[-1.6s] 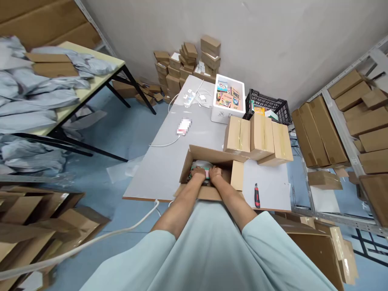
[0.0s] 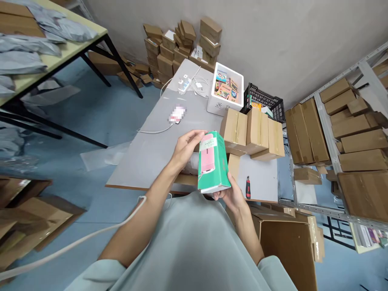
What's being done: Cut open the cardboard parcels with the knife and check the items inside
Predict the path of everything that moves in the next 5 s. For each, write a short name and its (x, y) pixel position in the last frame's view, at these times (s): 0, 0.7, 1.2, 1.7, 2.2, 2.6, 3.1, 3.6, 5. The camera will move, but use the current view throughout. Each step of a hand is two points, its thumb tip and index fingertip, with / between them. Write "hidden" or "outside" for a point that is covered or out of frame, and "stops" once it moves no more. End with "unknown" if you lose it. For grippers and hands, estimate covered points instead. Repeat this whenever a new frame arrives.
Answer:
green and pink product box: (212, 162) (211, 161) (231, 167) (241, 153) (258, 158) (259, 152) (257, 150) (260, 151) (254, 150)
left hand: (204, 132)/(207, 134) (194, 149)/(198, 145) (228, 195)/(214, 182) (238, 174)/(226, 167) (252, 175)/(244, 169) (255, 174)/(243, 162) (246, 168)/(237, 160) (254, 173)/(246, 163) (250, 174)/(238, 165)
right hand: (226, 171)/(213, 177) (244, 172)/(227, 176) (251, 134)/(244, 147) (252, 143)/(259, 130) (273, 146)/(268, 139) (278, 145)/(272, 131) (273, 142)/(268, 130) (276, 140)/(269, 128) (275, 146)/(270, 129)

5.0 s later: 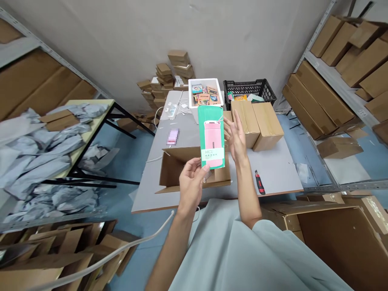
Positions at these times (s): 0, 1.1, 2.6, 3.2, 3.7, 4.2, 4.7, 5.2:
green and pink product box: (212, 137) (219, 141) (201, 142) (205, 132) (202, 144) (225, 137) (243, 73) (232, 84)
right hand: (227, 123)/(227, 108) (227, 124)/(228, 110) (213, 135)/(219, 128) (191, 145)/(193, 141) (209, 124)/(213, 127) (229, 142)/(226, 142) (249, 80)/(246, 86) (237, 140)/(235, 144)

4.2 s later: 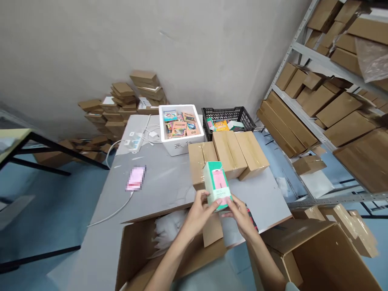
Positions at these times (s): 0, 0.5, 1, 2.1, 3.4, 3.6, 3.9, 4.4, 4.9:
green and pink product box: (217, 185) (227, 114) (221, 121) stops
left hand: (221, 198)/(209, 195) (236, 133)/(231, 124) (124, 231)/(117, 227) unknown
right hand: (226, 199)/(220, 193) (238, 123)/(234, 125) (230, 184)/(227, 185) unknown

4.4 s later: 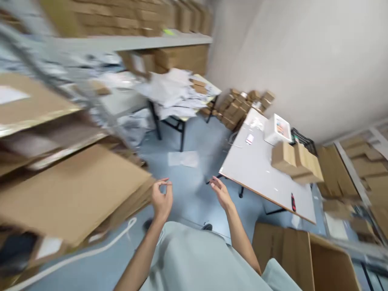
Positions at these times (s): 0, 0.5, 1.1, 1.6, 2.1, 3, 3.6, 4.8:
long taped parcel with white label: (314, 168) (314, 168) (314, 168) (314, 168) (316, 167) (304, 176) (298, 172) (269, 172)
left hand: (169, 182)/(166, 185) (279, 199)/(276, 200) (308, 186)/(307, 186) (310, 176)/(308, 174) (312, 176)/(308, 173) (302, 174)/(294, 173) (289, 165)/(283, 165) unknown
right hand: (211, 184)/(211, 177) (301, 213)/(295, 205) (314, 199)/(318, 203) (319, 179)/(318, 183) (325, 177)/(320, 176) (326, 183)/(318, 183) (316, 178)/(309, 180) (291, 189)/(283, 188)

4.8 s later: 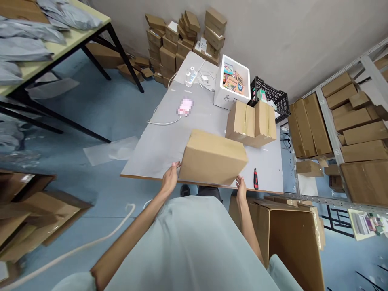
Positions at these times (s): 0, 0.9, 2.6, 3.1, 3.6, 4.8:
right hand: (242, 177)/(236, 174) (237, 181)/(230, 182) (241, 167)/(236, 165) (237, 171)/(234, 169) (236, 179)/(230, 180) (247, 172)/(244, 168)

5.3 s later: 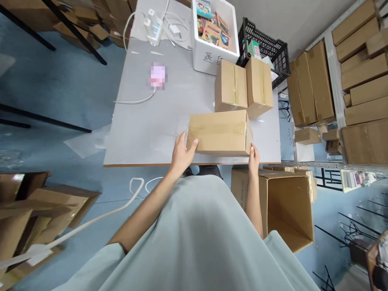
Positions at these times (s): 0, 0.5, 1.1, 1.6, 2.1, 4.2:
long taped parcel with white label: (219, 134) (224, 136) (208, 133) (209, 136) (198, 132) (201, 130)
short taped cardboard parcel: (232, 86) (232, 86) (232, 86) (232, 86) (232, 86) (267, 90)
tall taped cardboard parcel: (259, 86) (259, 86) (259, 86) (259, 86) (259, 86) (282, 94)
left hand: (198, 140)/(190, 130) (202, 145)/(198, 135) (176, 132)/(171, 121) unknown
right hand: (252, 147)/(250, 143) (255, 150)/(252, 145) (240, 148)/(236, 145) (175, 171)/(177, 150) (227, 147)/(232, 139) (282, 113)/(277, 116)

